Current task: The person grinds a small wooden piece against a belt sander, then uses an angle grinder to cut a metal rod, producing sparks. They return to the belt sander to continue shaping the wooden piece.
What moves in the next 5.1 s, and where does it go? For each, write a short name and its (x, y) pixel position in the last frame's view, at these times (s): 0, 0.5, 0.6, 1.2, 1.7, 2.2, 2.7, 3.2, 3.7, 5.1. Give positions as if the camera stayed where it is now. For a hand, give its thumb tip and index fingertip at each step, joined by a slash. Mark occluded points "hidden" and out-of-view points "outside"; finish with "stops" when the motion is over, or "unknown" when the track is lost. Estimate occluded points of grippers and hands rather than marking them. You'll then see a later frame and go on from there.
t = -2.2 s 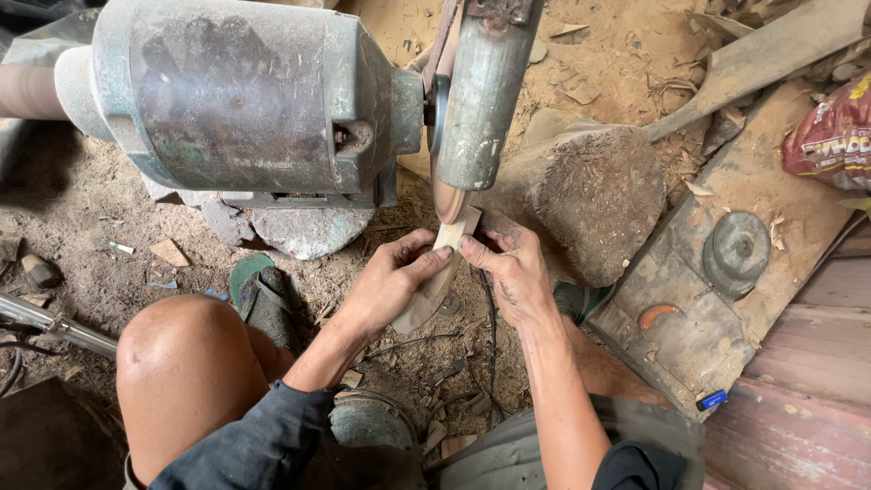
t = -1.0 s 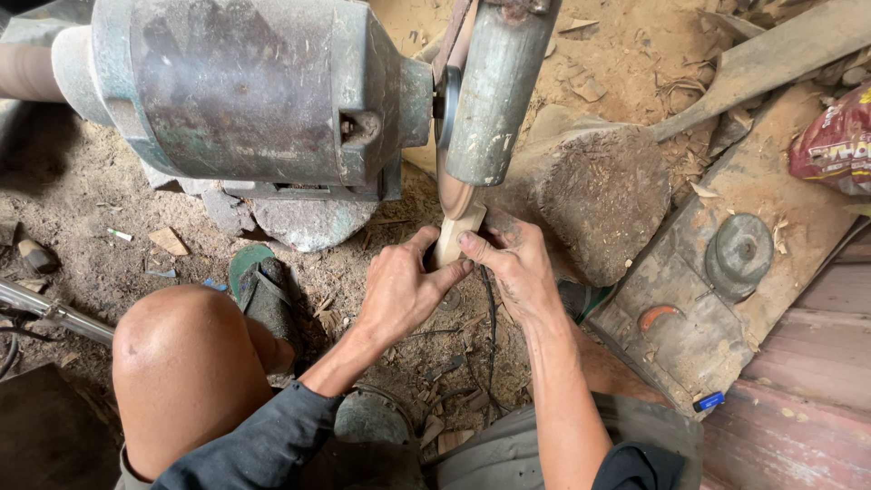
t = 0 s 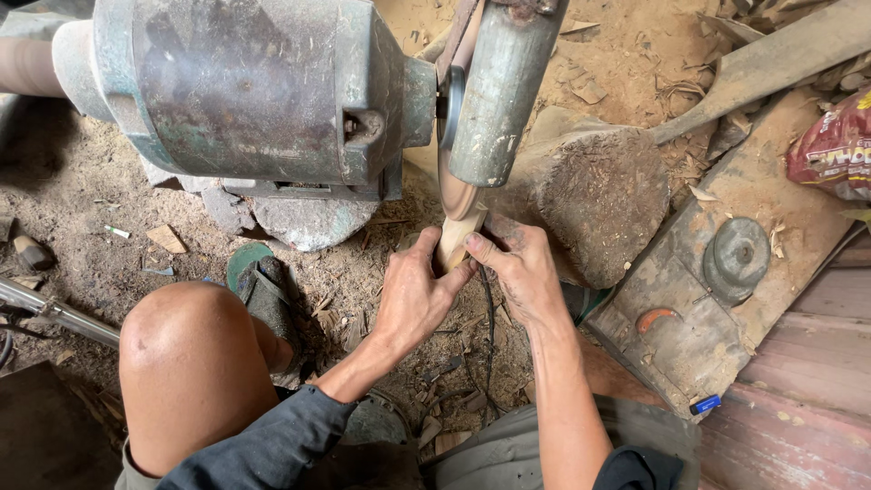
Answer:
curved wooden handle piece: (456, 242) (457, 240) (457, 240) (455, 243) (454, 245) (454, 243) (453, 246) (457, 253) (455, 256) (453, 263)

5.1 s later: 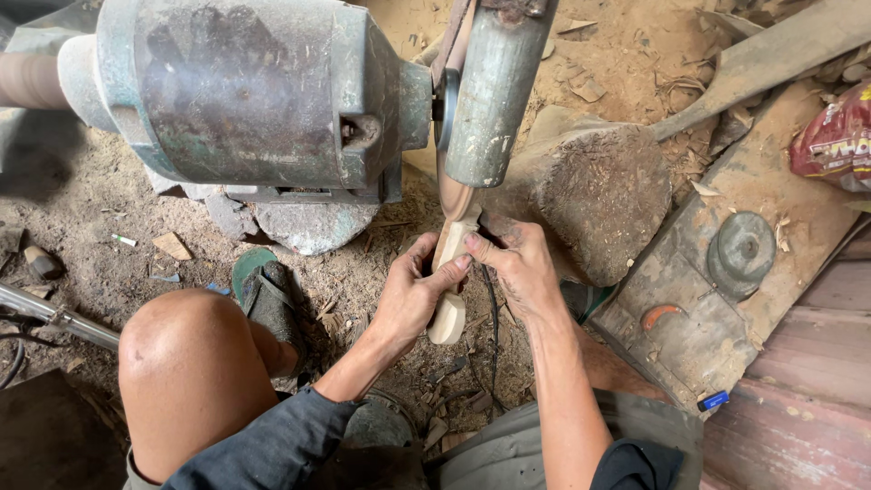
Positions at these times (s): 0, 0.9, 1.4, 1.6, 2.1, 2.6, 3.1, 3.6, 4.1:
curved wooden handle piece: (450, 265) (446, 255) (447, 258) (448, 248) (457, 247) (460, 249) (461, 253) (458, 255) (462, 262)
left hand: (468, 260)/(460, 242) (457, 263)/(457, 252) (455, 258)/(464, 255) (462, 258)/(468, 244) (470, 259)/(463, 241) (479, 277)/(461, 245) (480, 272)/(467, 238) (482, 274)/(469, 242) (477, 270)/(479, 248)
right hand: (465, 243)/(462, 230) (461, 245)/(465, 232) (465, 240)/(464, 219) (464, 242)/(463, 219) (466, 244)/(465, 222) (476, 239)/(468, 215) (471, 240)/(470, 215) (464, 243)/(462, 225) (476, 238)/(470, 213)

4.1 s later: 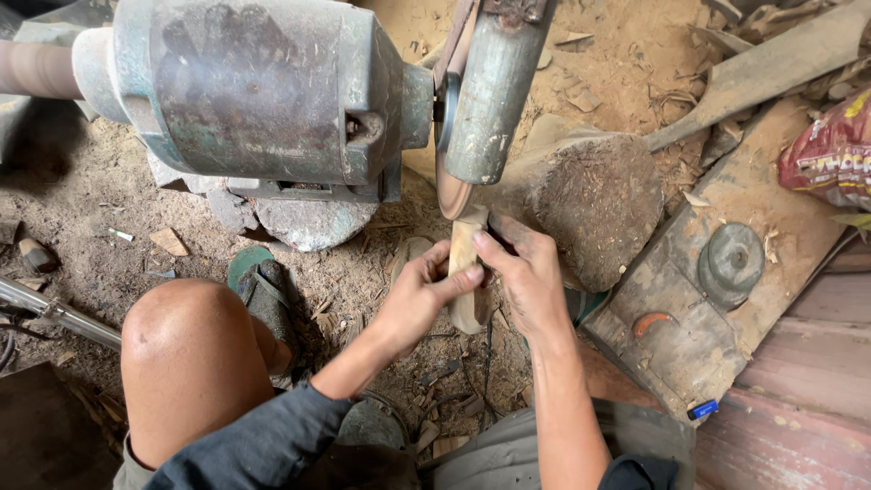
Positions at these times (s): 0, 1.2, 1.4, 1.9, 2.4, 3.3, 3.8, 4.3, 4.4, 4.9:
curved wooden handle piece: (465, 263) (461, 261) (461, 258) (466, 276) (462, 265) (466, 271) (464, 278) (462, 278) (461, 271) (455, 277)
left hand: (480, 270)/(481, 250) (475, 273)/(472, 252) (470, 266)/(474, 251) (458, 257)/(476, 251) (468, 263)/(468, 245) (476, 272)/(461, 244) (462, 261)/(471, 253) (461, 259)/(471, 252) (470, 266)/(464, 252) (456, 257)/(466, 249)

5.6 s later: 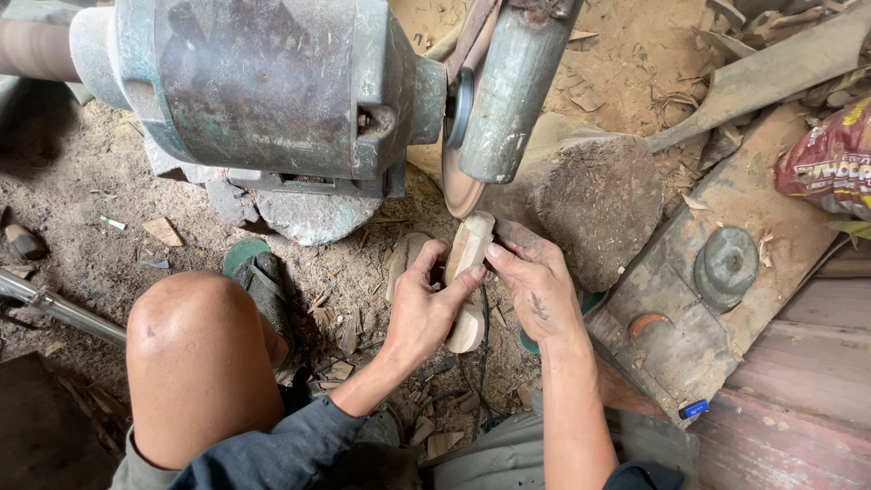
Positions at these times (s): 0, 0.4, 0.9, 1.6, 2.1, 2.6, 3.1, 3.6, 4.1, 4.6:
curved wooden handle piece: (468, 271) (461, 268) (463, 273) (463, 259) (463, 247) (463, 249) (463, 254) (467, 264) (465, 253) (464, 267)
left hand: (477, 273)/(461, 258) (464, 252)/(470, 241) (466, 250)/(482, 243) (476, 270)/(472, 253) (478, 267)/(469, 251) (479, 261)/(476, 242) (480, 269)/(472, 239) (470, 258)/(482, 235) (480, 274)/(461, 238) (453, 250)/(473, 244)
right hand: (494, 246)/(483, 218) (480, 243)/(480, 205) (480, 253)/(481, 215) (481, 242)/(480, 204) (481, 242)/(476, 209) (476, 244)/(472, 209) (469, 245)/(472, 221) (473, 240)/(476, 211) (488, 240)/(479, 214) (471, 238)/(473, 207)

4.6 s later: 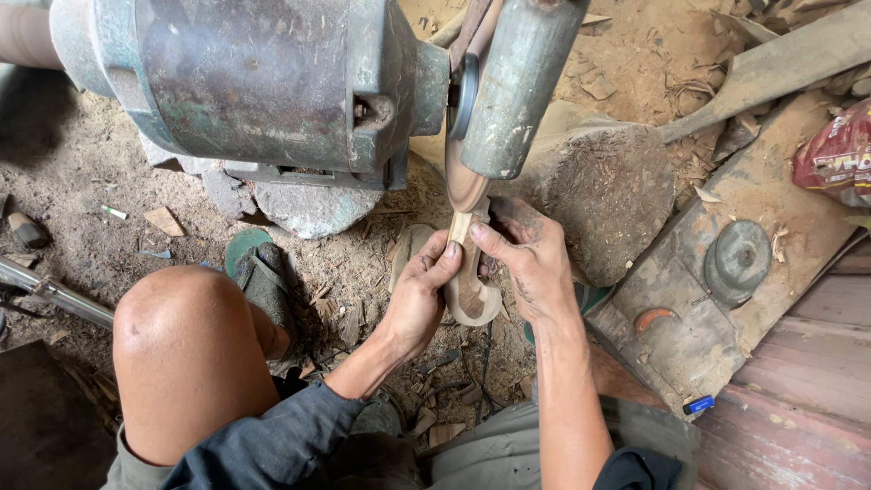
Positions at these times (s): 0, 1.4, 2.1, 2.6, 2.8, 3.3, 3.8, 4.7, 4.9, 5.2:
curved wooden handle piece: (467, 264) (460, 265) (465, 247) (460, 244) (481, 242) (429, 307) (432, 295) (424, 259) (420, 258) (421, 268)
long shiny metal rod: (54, 293) (54, 293) (54, 293) (54, 293) (54, 293) (54, 293) (54, 293) (54, 293) (54, 293) outside
left hand: (456, 246)/(476, 240) (455, 245)/(475, 239) (488, 276)/(467, 240) (464, 260)/(469, 235) (466, 251)/(461, 239) (308, 143)/(292, 186) (313, 138)/(292, 181) (318, 148)/(283, 173) (112, 195)/(109, 188) (82, 329)/(65, 310)
right hand: (474, 234)/(476, 202) (472, 236)/(480, 199) (476, 240)/(479, 201) (472, 239)/(476, 198) (490, 231)/(481, 204) (425, 304)/(428, 282) (426, 308)/(432, 277) (409, 295)/(413, 281) (376, 290)/(378, 294) (310, 268)/(314, 274)

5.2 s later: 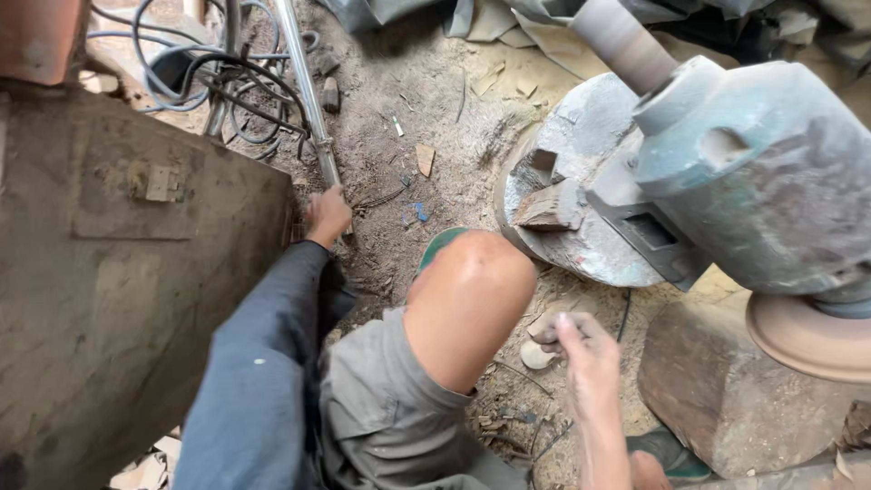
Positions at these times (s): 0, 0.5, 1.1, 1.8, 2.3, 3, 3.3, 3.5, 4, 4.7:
long shiny metal rod: (310, 109) (295, 71) (404, 256) outside outside (724, 444) (699, 410) (677, 391) (549, 338) (531, 300)
left hand: (342, 200)/(343, 180) (357, 206)/(357, 186) (491, 339)/(506, 282) outside outside outside/(760, 481) outside/(749, 483) (711, 461)/(703, 432) (592, 399)/(591, 399) (562, 331)/(564, 329)
right hand: (562, 320)/(550, 321) (572, 291)/(564, 285) (497, 461)/(565, 369) outside outside outside outside outside outside outside

